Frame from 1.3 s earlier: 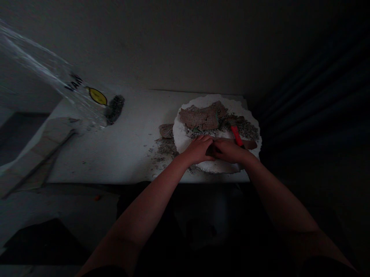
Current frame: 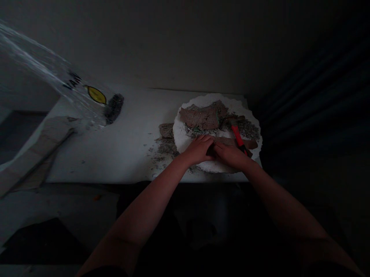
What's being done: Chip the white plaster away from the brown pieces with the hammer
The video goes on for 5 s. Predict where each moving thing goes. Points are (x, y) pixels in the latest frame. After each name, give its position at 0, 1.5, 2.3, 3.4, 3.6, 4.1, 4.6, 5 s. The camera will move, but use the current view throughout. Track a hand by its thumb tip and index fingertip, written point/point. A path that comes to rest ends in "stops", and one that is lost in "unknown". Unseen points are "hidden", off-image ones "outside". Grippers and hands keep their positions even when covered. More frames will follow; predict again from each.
left hand: (213, 158)/(215, 144) (214, 159)/(214, 145) (214, 159)/(214, 145) (217, 153)/(213, 154) (217, 153)/(214, 155) (216, 154)/(213, 155) (219, 152)/(216, 153) (197, 152)/(193, 151)
right hand: (214, 154)/(211, 150) (215, 153)/(211, 150) (214, 154)/(209, 148) (221, 149)/(220, 147) stops

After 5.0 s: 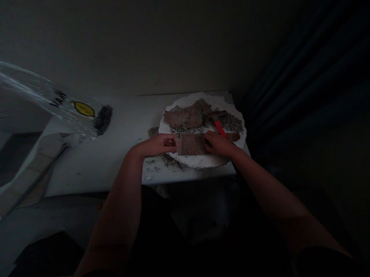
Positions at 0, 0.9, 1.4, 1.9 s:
left hand: (179, 150)/(177, 150) (195, 155)/(194, 144) stops
right hand: (206, 146)/(204, 144) (198, 150)/(198, 151) (197, 151)/(195, 148) (199, 147)/(198, 150)

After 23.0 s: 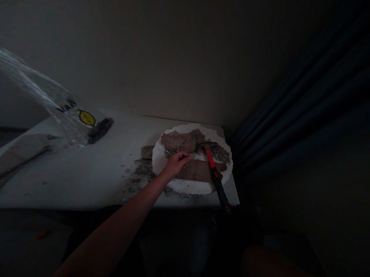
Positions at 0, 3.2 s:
left hand: (192, 157)/(190, 159) (187, 165)/(185, 167)

